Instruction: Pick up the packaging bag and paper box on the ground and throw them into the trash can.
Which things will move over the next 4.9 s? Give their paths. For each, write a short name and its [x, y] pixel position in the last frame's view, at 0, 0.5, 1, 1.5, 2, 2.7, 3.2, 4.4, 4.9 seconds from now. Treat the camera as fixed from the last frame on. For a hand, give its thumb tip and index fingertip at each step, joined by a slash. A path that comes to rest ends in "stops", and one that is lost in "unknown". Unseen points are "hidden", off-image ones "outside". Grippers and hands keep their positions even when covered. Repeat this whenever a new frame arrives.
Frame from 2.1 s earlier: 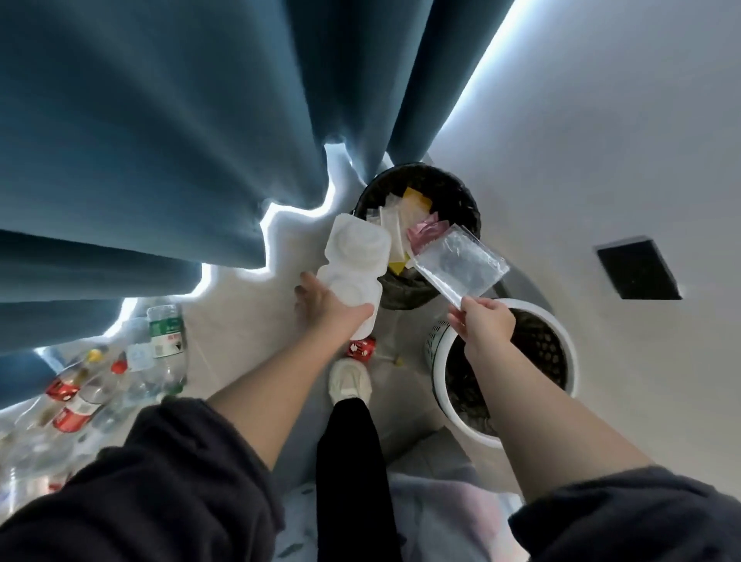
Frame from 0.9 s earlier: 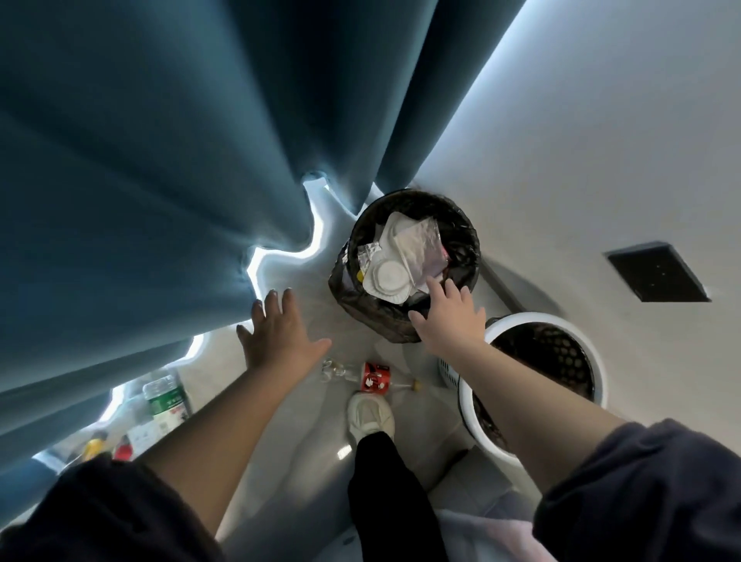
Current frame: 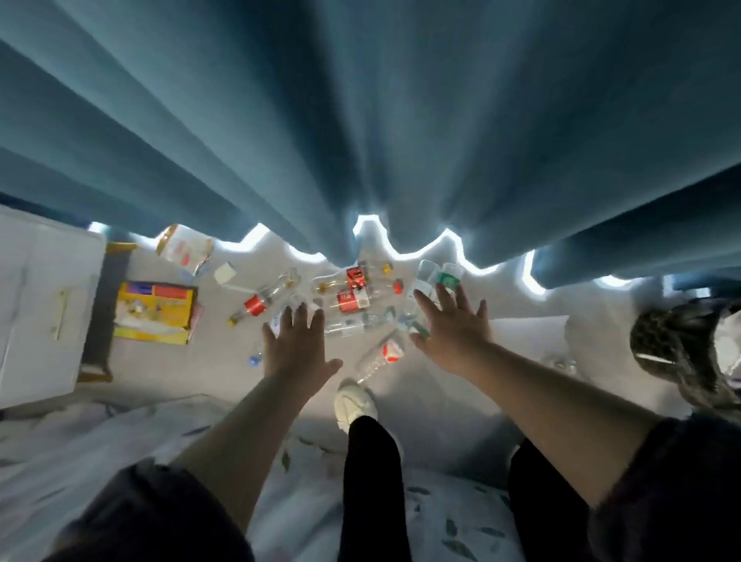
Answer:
pink and red wrapper: [195, 315] [195, 315] [195, 315] [195, 315] [188, 300] [206, 318] [204, 331] [189, 343] [180, 323]
small white paper piece: [225, 273] [225, 273] [225, 273] [220, 276] [205, 285] [215, 290] [227, 295] [233, 292] [212, 290]
left hand: [346, 353]/[322, 302] [183, 374]/[146, 343] [178, 344]/[157, 325] [191, 324]/[179, 310] [181, 321]/[178, 312] [205, 328]/[184, 310] [200, 334]/[200, 323] [185, 351]/[181, 336] [171, 333]/[170, 319]
right hand: [408, 328]/[415, 282] [257, 327]/[240, 281] [215, 307]/[205, 277] [220, 281]/[210, 269] [201, 283]/[199, 279] [210, 287]/[208, 285] [224, 287]/[222, 288] [217, 294]/[229, 300] [207, 291]/[212, 289]

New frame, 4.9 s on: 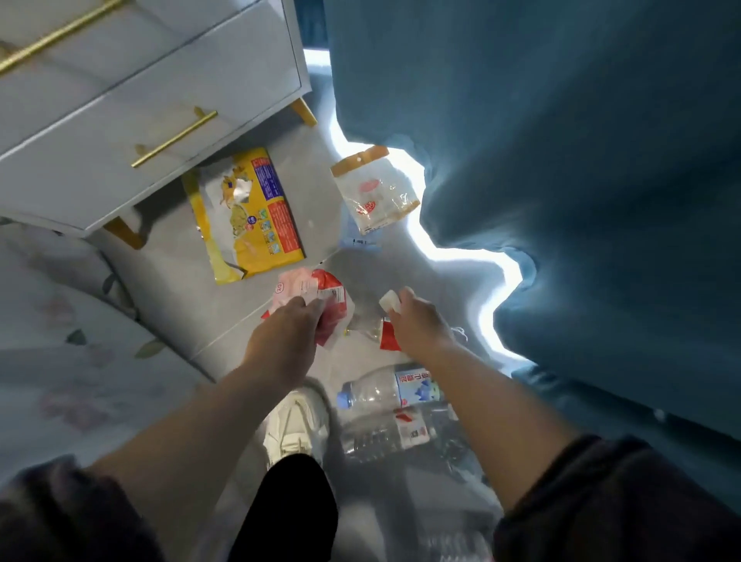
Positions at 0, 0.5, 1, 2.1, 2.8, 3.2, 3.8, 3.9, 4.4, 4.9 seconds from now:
pink and red wrapper: [313, 301] [304, 262] [308, 297] hidden hidden hidden outside outside outside outside
small white paper piece: [390, 302] [353, 257] [391, 312] hidden hidden hidden outside outside outside outside
light blue packet: [360, 234] [356, 233] [388, 293] outside hidden outside outside outside outside outside
left hand: [309, 328]/[322, 303] [306, 294]/[314, 278] [297, 337]/[307, 322] outside outside outside outside outside outside outside
right hand: [392, 309]/[398, 310] [363, 263]/[366, 253] [398, 318]/[402, 325] outside outside outside outside outside outside outside

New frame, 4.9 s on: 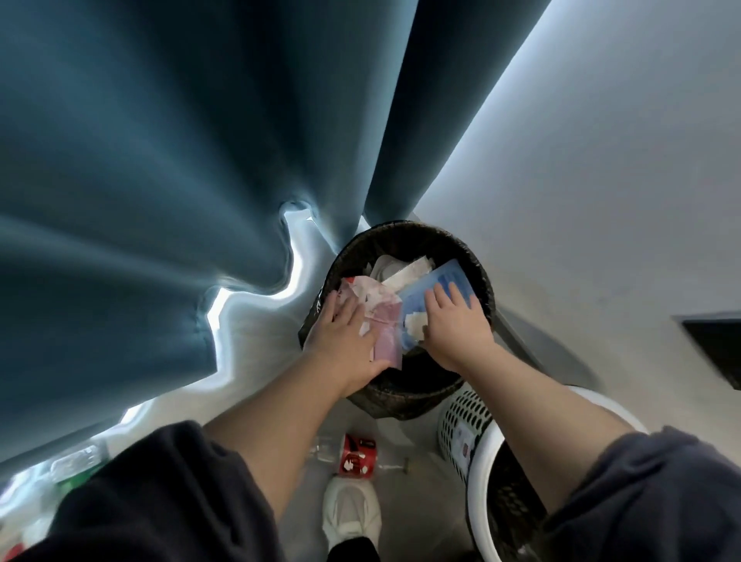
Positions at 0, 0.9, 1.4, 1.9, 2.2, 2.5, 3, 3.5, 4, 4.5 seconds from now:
light blue packet: [437, 295] [414, 356] stops
left hand: [390, 357]/[380, 316] outside unknown
right hand: [421, 326]/[429, 285] outside unknown

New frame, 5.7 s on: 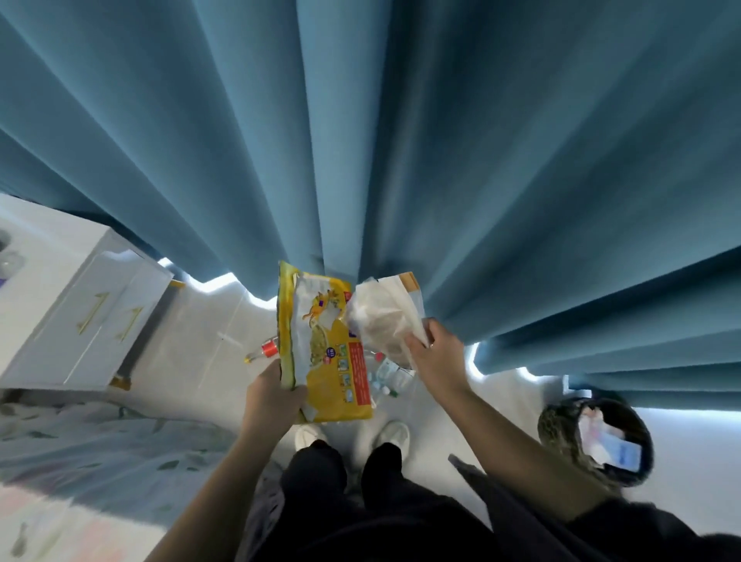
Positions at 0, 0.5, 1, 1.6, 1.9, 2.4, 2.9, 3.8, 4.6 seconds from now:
large yellow packaging bag: [324, 344] [371, 336] [509, 381] [695, 452] [708, 447] [609, 418] [579, 403] [594, 437] [599, 433]
clear pouch with brown top: [388, 316] [459, 354] [606, 403] outside outside [675, 448] [592, 437] hidden hidden
left hand: [297, 388]/[301, 369] [345, 356]/[344, 339] [489, 410]/[491, 394] [672, 464]/[678, 453] [685, 442]/[690, 435] [596, 414]/[604, 411] [565, 398]/[575, 396] [605, 412]/[614, 403] [610, 435]/[627, 402]
right hand: [405, 333]/[413, 337] [465, 374]/[472, 391] [618, 426]/[628, 442] outside outside [675, 477]/[680, 467] [575, 439]/[585, 431] [578, 440]/[589, 428] [626, 462]/[649, 450]

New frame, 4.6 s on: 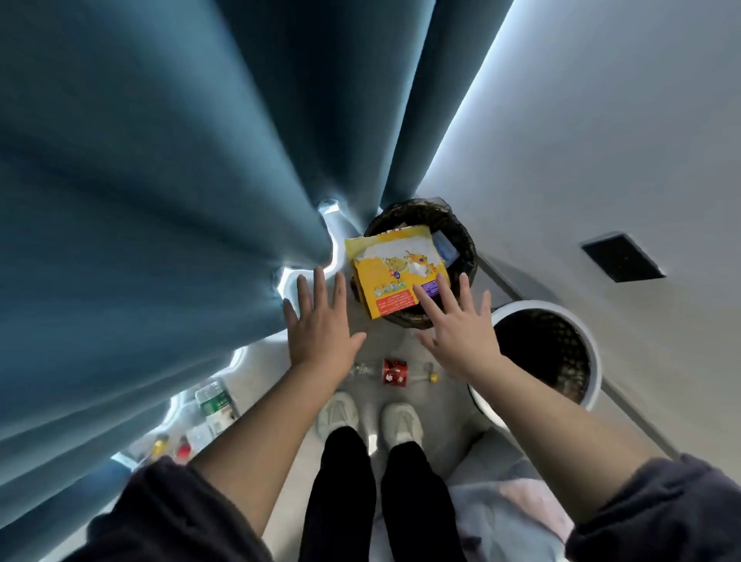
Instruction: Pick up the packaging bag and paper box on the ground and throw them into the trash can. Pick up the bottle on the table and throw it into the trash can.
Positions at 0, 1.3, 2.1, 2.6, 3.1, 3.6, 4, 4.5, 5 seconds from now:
left hand: [365, 327]/[336, 268] outside outside outside outside outside outside unknown
right hand: [410, 327]/[417, 279] outside outside outside outside outside outside unknown

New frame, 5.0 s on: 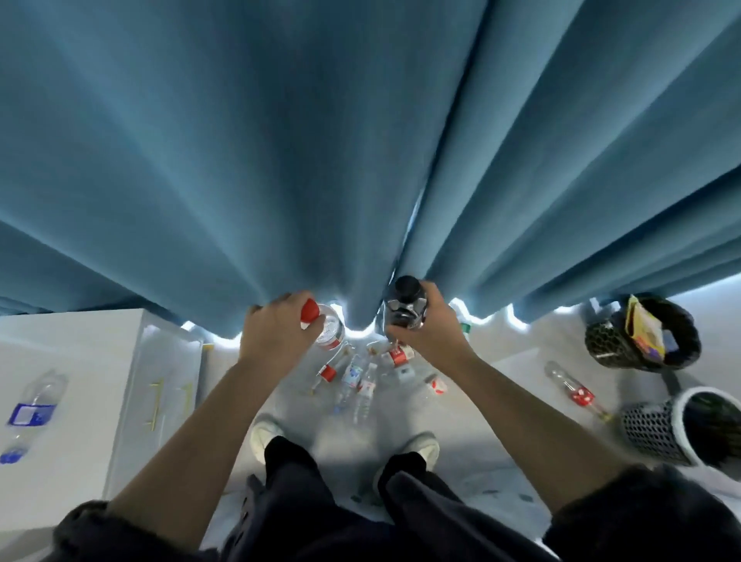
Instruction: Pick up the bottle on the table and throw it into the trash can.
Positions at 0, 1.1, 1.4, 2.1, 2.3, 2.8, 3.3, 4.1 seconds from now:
clear bottle with red cap and red-green label: [323, 324] [690, 302] outside outside outside [737, 421] [717, 423] [717, 423]
dark bottle with black cap: [405, 305] outside outside outside outside [713, 441] [729, 438] [729, 438]
left hand: [318, 314]/[309, 305] [702, 292]/[690, 283] outside outside outside [686, 422]/[684, 420] [704, 442]/[717, 427] [710, 440]/[718, 427]
right hand: [386, 327]/[402, 290] outside outside outside outside [696, 440]/[710, 439] [711, 450]/[730, 442] [715, 447]/[736, 439]

